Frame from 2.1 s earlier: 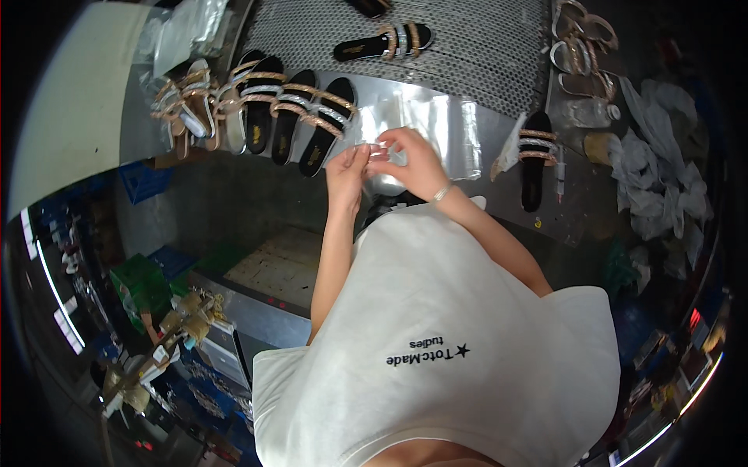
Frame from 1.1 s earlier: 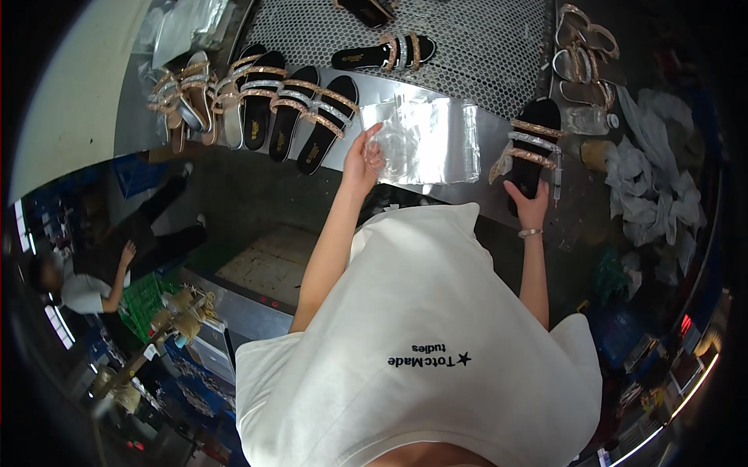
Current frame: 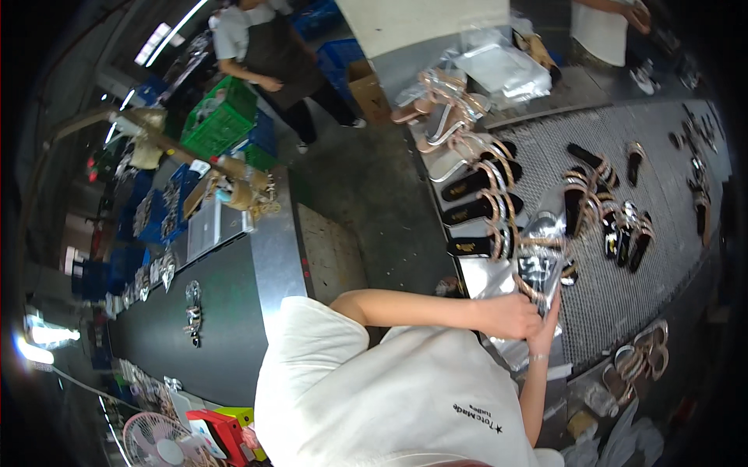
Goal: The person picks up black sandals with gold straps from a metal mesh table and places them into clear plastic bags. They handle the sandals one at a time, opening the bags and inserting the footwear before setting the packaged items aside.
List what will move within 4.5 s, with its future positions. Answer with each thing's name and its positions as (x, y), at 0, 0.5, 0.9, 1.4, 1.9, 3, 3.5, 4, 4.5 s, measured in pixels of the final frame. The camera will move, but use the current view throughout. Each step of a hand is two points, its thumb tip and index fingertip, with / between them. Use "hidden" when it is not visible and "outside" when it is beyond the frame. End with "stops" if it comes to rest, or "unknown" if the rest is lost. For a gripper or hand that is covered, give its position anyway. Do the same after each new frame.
black sandal with gold and silver straps: (540, 266) (579, 262) (546, 241) (522, 215) (527, 204) hidden hidden hidden hidden
clear plastic bag: (540, 255) (562, 249) (507, 231) (480, 225) (496, 225) hidden hidden hidden hidden
black sandal with gold and silver straps: (562, 249) (562, 249) (562, 249) (547, 249) (581, 246) hidden hidden hidden hidden
clear plastic bag: hidden hidden hidden hidden hidden hidden (523, 326) (522, 328) (512, 300)
left hand: (524, 323)/(534, 319) (517, 289)/(528, 283) (480, 226)/(498, 225) (478, 216)/(491, 223) (486, 217)/(493, 213) (453, 262)/(460, 254) (523, 334)/(528, 321) (521, 317)/(522, 316) (505, 291)/(509, 299)
right hand: (524, 306)/(550, 284) (545, 280)/(564, 268) (504, 286)/(520, 261) (561, 246)/(571, 256) (606, 234)/(613, 226) (534, 350)/(545, 348) (527, 351)/(536, 350) (530, 335)/(536, 333) (503, 303)/(511, 300)

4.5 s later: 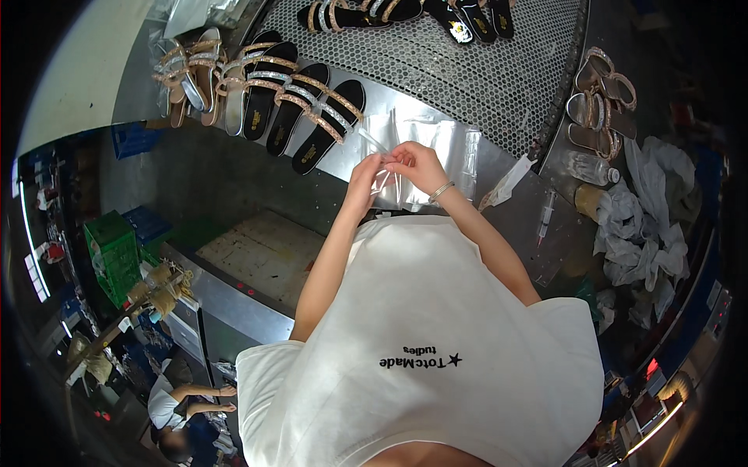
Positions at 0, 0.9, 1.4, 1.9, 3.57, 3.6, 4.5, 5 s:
clear plastic bag: (395, 158) (351, 164) (365, 152) (366, 161) (321, 144) (321, 144) (337, 73) (329, 107)
black sandal with gold and silver straps: (477, 16) (477, 16) (477, 16) (477, 16) (389, 134) (389, 134) (351, 110) (337, 116)
black sandal with gold and silver straps: (501, 14) (501, 14) (501, 14) (501, 14) (501, 14) (501, 14) (501, 14) (478, 32)
left hand: (378, 157)/(392, 159) (330, 158)/(341, 161) (335, 153)/(346, 163) (326, 157)/(338, 173) (343, 119)/(356, 118) (344, 117)/(356, 115) (307, 103)/(343, 90) (309, 122)/(332, 111)
right hand: (388, 168)/(395, 158) (422, 157)/(431, 144) (376, 166)/(382, 163) (385, 171)/(393, 162) (430, 154)/(429, 137) (429, 154)/(428, 137) (423, 97)/(420, 84) (472, 73)/(484, 74)

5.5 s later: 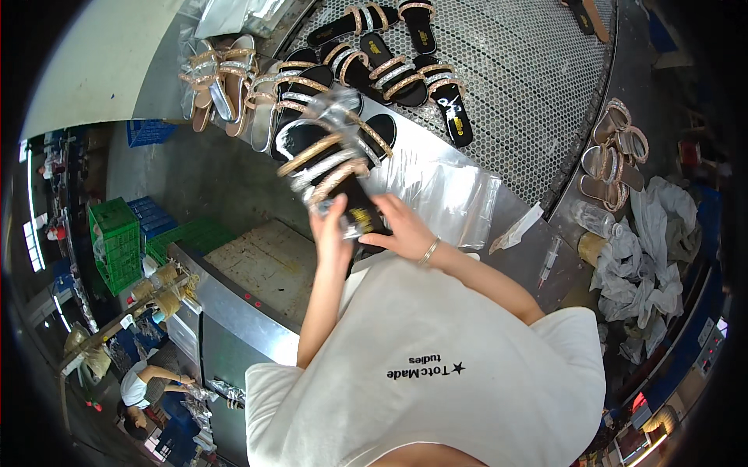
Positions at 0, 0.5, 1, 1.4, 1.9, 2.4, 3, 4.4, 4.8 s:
clear plastic bag: (337, 134) (180, 381) hidden hidden hidden hidden hidden hidden hidden
black sandal with gold and silver straps: (243, 308) (184, 396) hidden hidden hidden hidden hidden hidden hidden
black sandal with gold and silver straps: (331, 181) (188, 400) hidden hidden hidden hidden hidden hidden hidden
black sandal with gold and silver straps: (349, 69) (349, 69) (349, 65) (402, 41) (508, 100) (526, 243) (531, 251) (535, 222) (440, 191)
clear plastic bag: hidden hidden hidden hidden (449, 201) (450, 201) (432, 209) (392, 191) (411, 212)
left hand: (336, 200)/(324, 186) (192, 349)/(195, 327) (418, 202)/(418, 192) (438, 205)/(442, 190) (450, 215)/(447, 198) (444, 206)/(441, 204) (414, 208)/(410, 192) (432, 196)/(438, 194) (407, 187)/(409, 200)
right hand: (366, 238)/(375, 196) (419, 111)/(431, 103) (358, 89)/(356, 78) (419, 65)/(424, 44) (517, 128)/(528, 124) (529, 254)/(540, 258) (421, 220)/(426, 212) (485, 255)/(503, 241) (435, 236)/(432, 213)

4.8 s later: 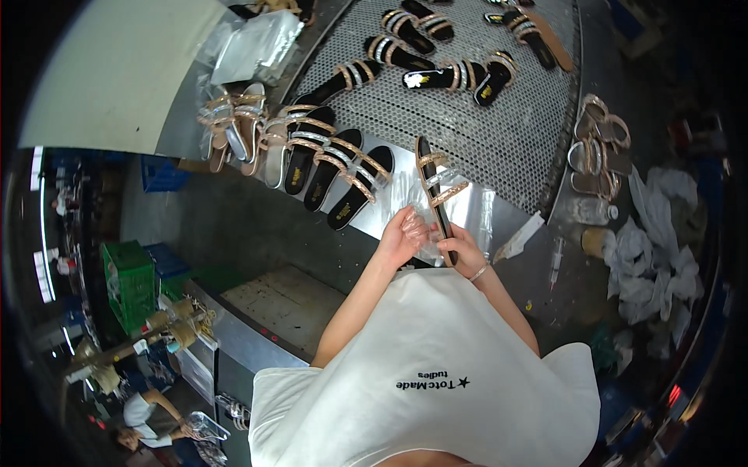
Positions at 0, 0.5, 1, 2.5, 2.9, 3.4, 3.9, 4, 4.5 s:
black sandal with gold and silver straps: (436, 198) (447, 220) (430, 204) (356, 119) (343, 147) (362, 252) hidden hidden hidden
clear plastic bag: (415, 228) (425, 238) (387, 188) (352, 134) (346, 161) (380, 261) hidden hidden hidden
black sandal with gold and silver straps: (445, 77) (445, 77) (445, 77) (435, 86) (426, 87) (348, 227) hidden hidden hidden
left hand: (409, 205)/(411, 216) (402, 211)/(410, 210) (426, 210)/(436, 198) (336, 135)/(352, 133) (326, 166)/(341, 158) (344, 262)/(350, 242) (250, 331)/(248, 318) (335, 258)/(330, 249) (465, 226)/(460, 218)
right hand: (439, 246)/(434, 227) (472, 254)/(476, 231) (457, 244)/(460, 216) (446, 105)/(467, 97) (447, 106)/(457, 87) (376, 232)/(367, 194) (485, 235)/(495, 225) stops

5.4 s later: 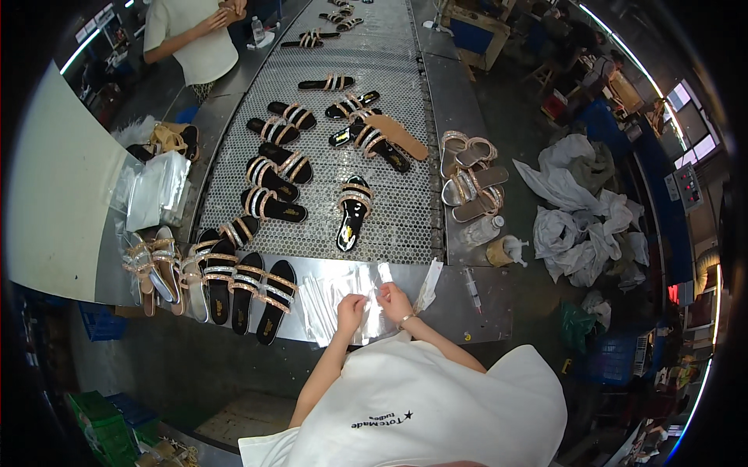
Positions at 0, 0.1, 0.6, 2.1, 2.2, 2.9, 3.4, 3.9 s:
clear plastic bag: (368, 298) (368, 296) (358, 305) (295, 325) (273, 336) (276, 312) (294, 314) (298, 325)
black sandal with gold and silver straps: (273, 205) (273, 205) (273, 205) (273, 205) (273, 205) (273, 205) (285, 220) (337, 288)
left hand: (365, 300)/(364, 298) (366, 300)/(363, 298) (323, 304)/(319, 297) (275, 327)/(277, 325) (241, 337)/(244, 335) (236, 309)/(244, 315) (286, 293)/(294, 289) (295, 290)/(303, 287)
right hand: (377, 299)/(382, 289) (375, 296)/(379, 286) (383, 290)/(386, 284) (339, 320)/(337, 316) (341, 319)/(339, 315) (294, 284)/(295, 281) (308, 243)/(310, 222) (373, 292)/(362, 280)

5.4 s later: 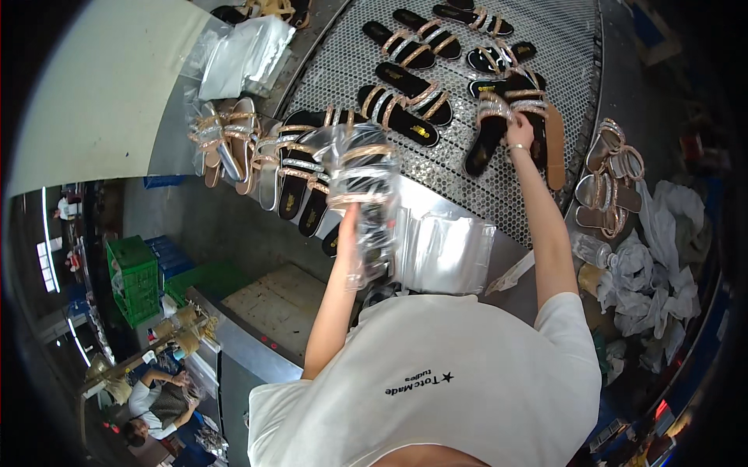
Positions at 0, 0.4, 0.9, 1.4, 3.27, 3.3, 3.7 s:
clear plastic bag: (362, 193) (356, 205) (344, 253) (278, 312) (263, 336) (262, 336) (274, 344)
black sandal with gold and silver straps: (369, 204) (363, 221) (352, 269) (277, 317) (271, 344) (270, 345) (273, 353)
black sandal with gold and silver straps: (489, 132) (479, 155) (389, 236) (303, 278) (276, 295) (274, 294) (288, 292)
left hand: (347, 206)/(369, 201) (365, 217)/(382, 210) (347, 249)/(388, 240) (295, 295)/(316, 267) (279, 299)/(314, 270) (278, 300)/(314, 271) (289, 303)/(300, 302)
right hand: (503, 118)/(506, 112) (494, 133)/(495, 115) (392, 223)/(393, 199) (343, 294)/(328, 263) (331, 369)/(322, 367) (330, 371)/(320, 369) (328, 360)/(318, 343)

